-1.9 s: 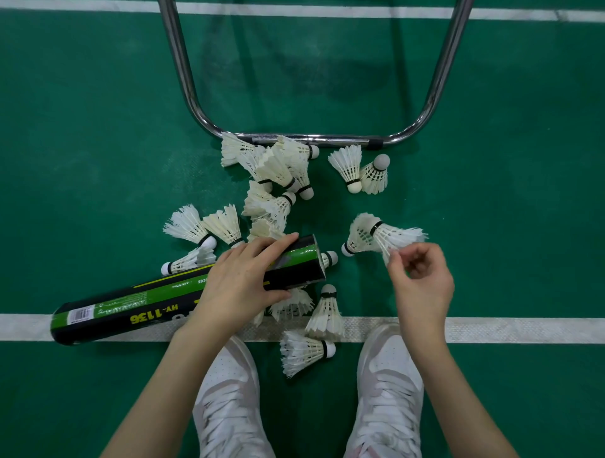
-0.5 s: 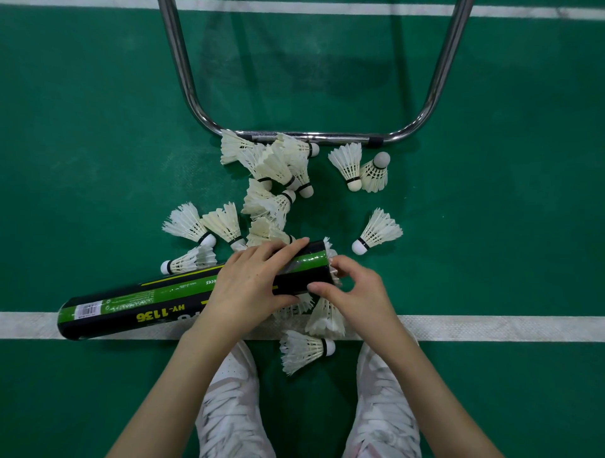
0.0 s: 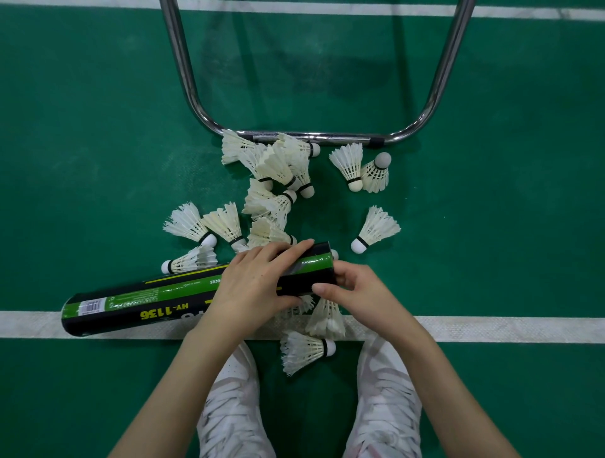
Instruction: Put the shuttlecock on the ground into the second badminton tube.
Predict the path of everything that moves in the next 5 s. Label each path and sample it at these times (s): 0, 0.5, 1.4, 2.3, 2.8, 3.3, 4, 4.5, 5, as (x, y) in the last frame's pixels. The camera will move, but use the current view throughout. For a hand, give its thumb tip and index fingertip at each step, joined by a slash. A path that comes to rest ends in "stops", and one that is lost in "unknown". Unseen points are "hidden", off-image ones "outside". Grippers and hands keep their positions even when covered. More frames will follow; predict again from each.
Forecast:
black and green shuttlecock tube: (197, 292) (196, 291) (191, 286) (190, 290) (181, 291) (180, 290) (181, 294) (180, 293) (188, 294)
white feather shuttlecock: (375, 229) (375, 229) (362, 237) hidden hidden hidden hidden hidden hidden
white feather shuttlecock: (349, 165) (349, 165) (349, 165) (349, 165) (349, 165) (349, 165) (348, 183) (344, 232) (321, 257)
left hand: (302, 297)/(310, 233) (302, 296)/(308, 233) (296, 286)/(298, 221) (291, 297)/(298, 232) (284, 290)/(289, 227) (283, 292)/(285, 228) (282, 295)/(286, 230) (282, 294)/(286, 229) (289, 299)/(294, 235)
right hand: (311, 285)/(301, 271) (383, 240)/(390, 221) (364, 240)/(367, 243) (305, 274)/(311, 250) (320, 268)/(321, 258) (356, 211)/(357, 200) (346, 176)/(343, 171) (359, 225)/(365, 232) (303, 276)/(314, 261)

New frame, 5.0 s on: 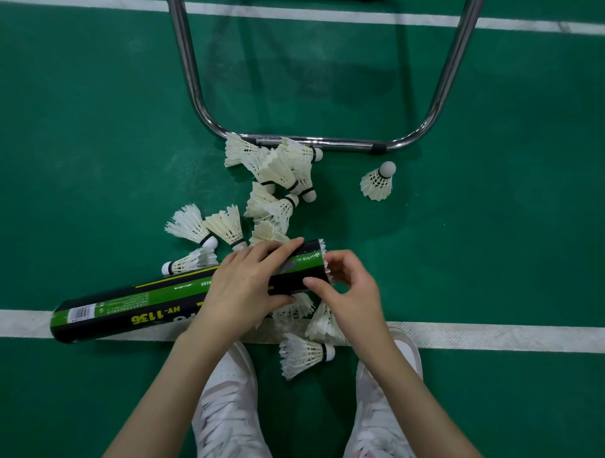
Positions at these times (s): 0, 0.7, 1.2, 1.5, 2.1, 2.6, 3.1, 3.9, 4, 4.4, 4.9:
white feather shuttlecock: (378, 181) (378, 181) (378, 181) (376, 181) (327, 192) (327, 198) (344, 233) (325, 260) (325, 261) hidden hidden
right hand: (305, 278)/(316, 264) (308, 281)/(303, 268) (385, 188)/(399, 166) (376, 192)/(376, 173) (349, 206)/(359, 179) (331, 208)/(341, 171) (351, 232)/(359, 238) (303, 281)/(311, 266) (304, 281)/(311, 265) (307, 286)/(310, 268) (308, 283)/(303, 262)

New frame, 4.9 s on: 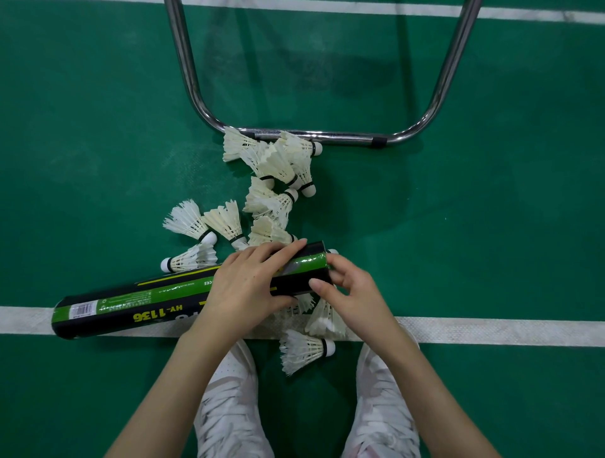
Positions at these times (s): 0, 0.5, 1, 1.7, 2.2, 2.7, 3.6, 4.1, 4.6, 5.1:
black and green shuttlecock tube: (190, 293) (174, 295) (173, 295) (174, 295) (181, 296) (186, 295) (189, 297) (187, 297) (175, 295) (187, 234)
white feather shuttlecock: (325, 318) (325, 318) (337, 300) (339, 277) (339, 251) (328, 261) hidden hidden hidden hidden
left hand: (292, 301)/(300, 237) (278, 298)/(284, 234) (279, 295)/(283, 232) (278, 298)/(284, 234) (284, 300)/(291, 237) (289, 302)/(296, 236) (292, 308)/(299, 242) (289, 308)/(297, 243) (279, 299)/(285, 233) (292, 239)/(291, 157)
right hand: (309, 279)/(303, 257) (329, 302)/(335, 277) (347, 306)/(335, 294) (348, 287)/(343, 273) (352, 258)/(350, 244) (301, 284)/(320, 265) (307, 286)/(296, 278) (306, 288)/(295, 281) (338, 264)/(330, 258) (331, 197)/(329, 178)

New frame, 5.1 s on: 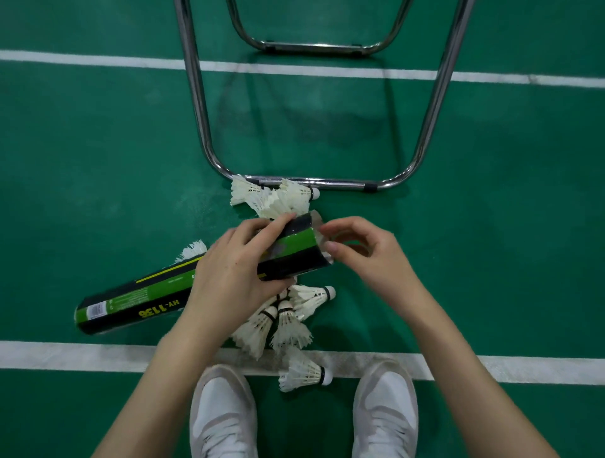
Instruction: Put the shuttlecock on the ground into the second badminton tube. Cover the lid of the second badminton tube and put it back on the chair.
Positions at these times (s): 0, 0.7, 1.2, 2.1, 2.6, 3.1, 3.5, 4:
black and green shuttlecock tube: (200, 279) (226, 69) (305, 6) (300, 35) (226, 47) (233, 88) (225, 96) (234, 128)
left hand: (290, 282)/(290, 213) (384, 68)/outside outside outside outside outside unknown
right hand: (324, 246)/(322, 231) outside outside outside unknown

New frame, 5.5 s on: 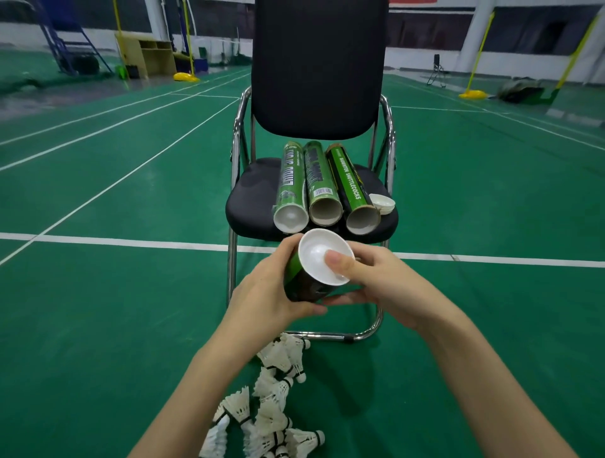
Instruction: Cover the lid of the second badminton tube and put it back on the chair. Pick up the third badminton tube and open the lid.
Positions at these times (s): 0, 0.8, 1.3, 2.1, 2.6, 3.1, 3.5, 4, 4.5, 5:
black and green shuttlecock tube: (304, 276) (258, 189) (259, 184) (265, 179) stops
white plastic tube lid: (325, 256) (306, 236) (267, 217) (260, 218) (265, 221) (257, 218) stops
green shuttlecock tube: (320, 180) (320, 180) (320, 180) (320, 180) (320, 180) (318, 181) (319, 178) (350, 164) (309, 134) (245, 290)
left hand: (331, 312)/(319, 236) (294, 265)/(299, 170) (258, 233)/(262, 178) (253, 229)/(262, 189) (281, 224)/(278, 204) (325, 229)/(318, 191) (326, 230)/(315, 183) (378, 184)/(363, 130) (367, 176)/(364, 97) (316, 309)/(310, 250)
right hand: (323, 254)/(308, 253) (298, 240)/(294, 177) (261, 220)/(262, 183) (272, 212)/(267, 193) (318, 211)/(315, 200) (333, 199)/(331, 190) (338, 186)/(335, 180) (395, 155)/(392, 139) (389, 151)/(393, 126) (330, 287)/(324, 268)

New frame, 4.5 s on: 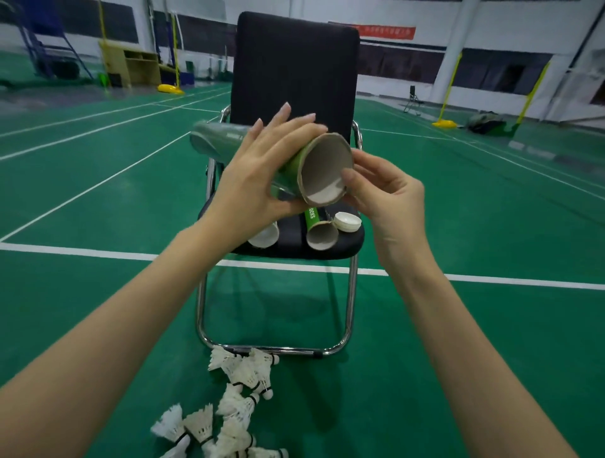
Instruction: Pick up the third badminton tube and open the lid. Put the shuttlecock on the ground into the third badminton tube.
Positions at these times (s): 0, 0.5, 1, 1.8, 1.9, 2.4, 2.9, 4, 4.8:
green shuttlecock tube: (265, 156) (202, 300) (184, 393) (164, 411) (165, 410) (159, 433) (152, 449) (153, 454) (162, 456)
white feather shuttlecock: (245, 373) (245, 373) (245, 373) (246, 373) (247, 372) (255, 366) (263, 378) (270, 385) (250, 410)
white feather shuttlecock: (264, 382) (264, 382) hidden hidden hidden (263, 384) (262, 398) (278, 392) (285, 383)
left hand: (321, 195)/(317, 126) (275, 320)/(272, 262) (250, 406)/(249, 355) (236, 429)/(232, 382) (236, 430)/(234, 382) (243, 432)/(236, 382) (240, 435)/(228, 387) (241, 446)/(230, 396) (252, 448)/(241, 402)
right hand: (340, 174)/(342, 153) (290, 299)/(285, 280) (271, 386)/(265, 371) (257, 379)/(244, 360) (258, 377)/(244, 361) (264, 370)/(264, 369) (276, 378)/(278, 380) (284, 382)/(284, 383) (243, 422)/(249, 417)

